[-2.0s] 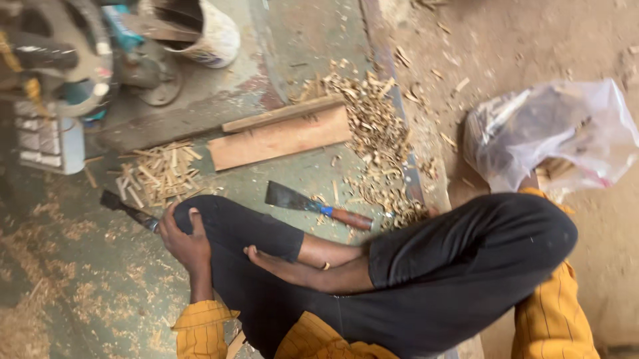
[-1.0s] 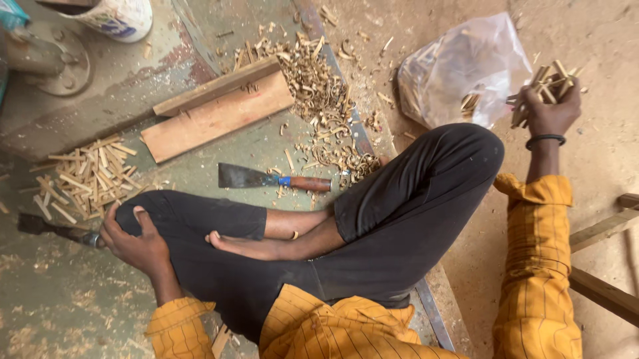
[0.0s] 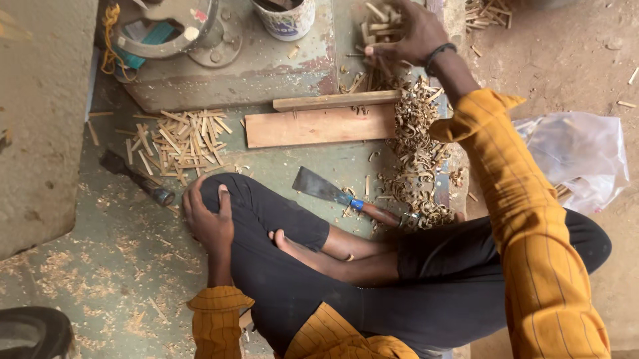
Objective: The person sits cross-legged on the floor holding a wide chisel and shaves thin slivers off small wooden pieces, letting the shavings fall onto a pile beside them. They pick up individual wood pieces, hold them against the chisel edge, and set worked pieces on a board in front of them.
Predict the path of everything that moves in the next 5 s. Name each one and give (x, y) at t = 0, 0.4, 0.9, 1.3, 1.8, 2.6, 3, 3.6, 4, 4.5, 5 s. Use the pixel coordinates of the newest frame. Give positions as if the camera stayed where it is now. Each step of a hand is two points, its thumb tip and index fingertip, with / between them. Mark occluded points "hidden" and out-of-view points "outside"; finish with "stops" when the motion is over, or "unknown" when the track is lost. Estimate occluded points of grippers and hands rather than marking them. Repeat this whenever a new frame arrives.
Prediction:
wide chisel with blue collar and wooden handle: (341, 197) (341, 197) (341, 197) (341, 197) (339, 189) (488, 182) (430, 173) (344, 194) (336, 192) (338, 187) (339, 156)
bunch of small wooden sticks: (381, 30) (385, 50) (385, 50) (385, 50) (385, 50) (385, 50) (385, 50) hidden hidden hidden hidden
thin wooden stick: hidden hidden hidden hidden (294, 143) (391, 130) (327, 113) (328, 123) stops
left hand: (222, 187)/(203, 177) (223, 186)/(204, 175) (220, 184)/(200, 174) (367, 197)/(365, 179) (297, 148)/(293, 140) (393, 129)/(393, 122) (336, 121)/(329, 113) (327, 170)/(324, 156) (335, 173)/(327, 155) (339, 166)/(332, 148) (341, 133)/(337, 115)
right hand: (374, 48)/(386, 4) outside (427, 18)/(415, 32) (376, 174)/(353, 163) (358, 202)/(368, 190) (468, 204)/(458, 205) (416, 209)/(422, 195) (353, 225)/(357, 206) (344, 219)/(346, 202) (345, 214)/(345, 200) (345, 178)/(343, 170)

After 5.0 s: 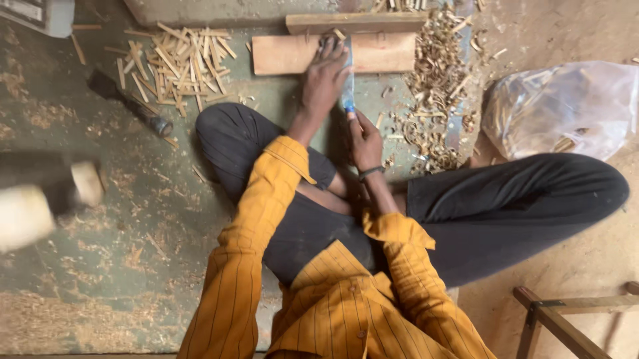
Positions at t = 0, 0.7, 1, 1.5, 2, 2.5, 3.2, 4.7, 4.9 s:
wide chisel with blue collar and wooden handle: (348, 92) (416, 132) (438, 118) (381, 135) (386, 134) (415, 126) (407, 123) (345, 88) (366, 95)
thin wooden stick: (344, 49) (349, 45) (374, 93) (362, 69) (365, 97) (361, 93) (334, 46) hidden hidden
left hand: (351, 67)/(349, 46) (349, 56)/(343, 43) (360, 108)/(364, 95) (352, 89)/(349, 73) (365, 105)/(357, 88) (351, 111)/(352, 91) (339, 51)/(337, 51) (349, 81)/(347, 59) (366, 101)/(369, 82)
right hand: (353, 116)/(350, 110) (409, 165)/(396, 153) (401, 153)/(409, 157) (381, 171)/(375, 166) (387, 165)/(376, 167) (408, 156)/(391, 155) (402, 155)/(385, 156) (346, 112)/(358, 86) (359, 135)/(370, 110)

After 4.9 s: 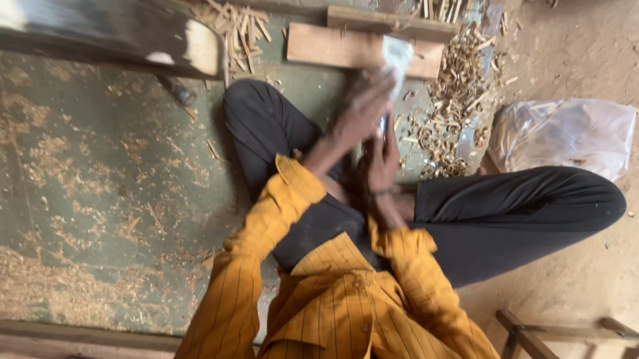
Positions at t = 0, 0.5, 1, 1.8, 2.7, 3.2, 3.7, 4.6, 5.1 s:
wide chisel with blue collar and wooden handle: (389, 95) (401, 130) (406, 128) (434, 127) (398, 130) (371, 137) (366, 136) (554, 138) (535, 144)
thin wooden stick: hidden (391, 52) (394, 63) (397, 99) (371, 91) (344, 98) (353, 97) hidden hidden
left hand: (386, 103)/(392, 84) (372, 87)/(377, 75) (382, 75)/(382, 66) (386, 114)/(377, 102) (361, 106)/(354, 96) (344, 100)/(339, 85) (351, 105)/(350, 99) (256, 37)/(248, 19) unknown
right hand: (376, 133)/(389, 111) (392, 158)/(385, 158) (399, 160)/(390, 158) (420, 155)/(407, 154) (390, 166)/(382, 163) (372, 167)/(371, 162) (365, 170)/(356, 169) (521, 167)/(510, 158) (503, 173)/(494, 168)

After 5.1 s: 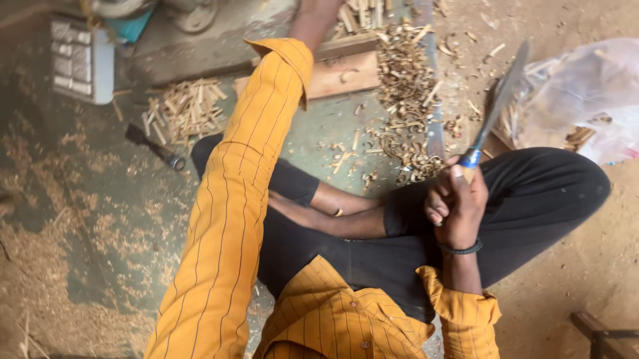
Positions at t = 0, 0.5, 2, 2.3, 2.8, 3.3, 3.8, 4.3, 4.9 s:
wide chisel with blue collar and wooden handle: (486, 128) (474, 126) (326, 114) (331, 134) (328, 141) (326, 118) (327, 143) (326, 136) (327, 108)
right hand: (458, 168)/(450, 164) (452, 168)/(443, 163) (326, 140)/(334, 115) (333, 164)/(340, 138) (330, 168)/(335, 141) (327, 146)/(334, 121) (327, 167)/(333, 142) (324, 159)/(332, 133) (335, 133)/(330, 125)

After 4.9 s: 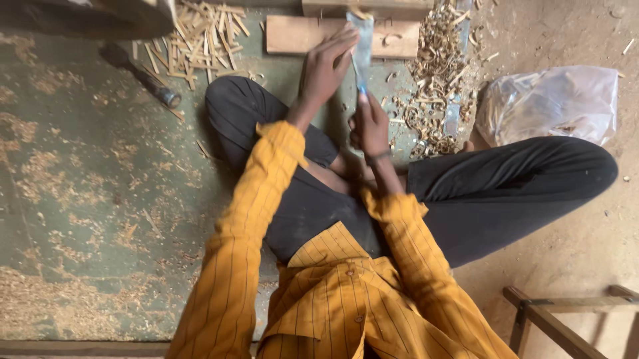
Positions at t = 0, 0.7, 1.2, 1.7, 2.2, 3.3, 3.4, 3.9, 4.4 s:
wide chisel with blue collar and wooden handle: (361, 70) (389, 102) (350, 103) (350, 85) (350, 96) (393, 104) (383, 104) (350, 86) (348, 76)
thin wooden stick: (348, 33) (348, 30) (349, 32) (349, 32) (349, 32) (350, 35) (345, 33) (346, 27) (357, 68)
left hand: (351, 50)/(356, 36) (351, 33)/(347, 33) (347, 90)/(347, 76) (351, 78)/(354, 64) (350, 92)/(352, 77) (347, 45)/(341, 41) (346, 46)/(340, 42) (333, 68)/(336, 56) (329, 61)/(331, 44)
right hand: (364, 97)/(357, 89) (386, 130)/(375, 128) (350, 131)/(361, 103) (349, 108)/(361, 84) (350, 123)/(359, 97) (385, 131)/(373, 133) (378, 130)/(371, 127) (352, 108)/(359, 86) (353, 98)/(357, 80)

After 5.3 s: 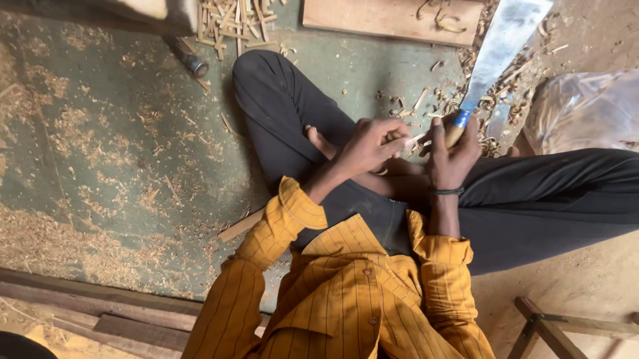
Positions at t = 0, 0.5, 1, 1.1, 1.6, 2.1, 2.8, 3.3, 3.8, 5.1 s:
wide chisel with blue collar and wooden handle: (477, 90) (564, 119) (534, 120) (532, 116) (516, 110) (469, 102) (389, 88) (391, 72) (399, 59) (434, 104)
thin wooden stick: hidden hidden hidden hidden outside (396, 13) (398, 9) (398, 9) hidden (405, 30)
left hand: (409, 142)/(410, 138) outside unknown
right hand: (437, 118)/(445, 125) (513, 136)/(514, 138) (492, 142)/(492, 140) (490, 142)/(488, 139) (474, 139)/(477, 138) (436, 142)/(452, 122) (388, 118)/(402, 91) (388, 104)/(403, 80) (399, 87)/(404, 68) (425, 136)/(435, 116)

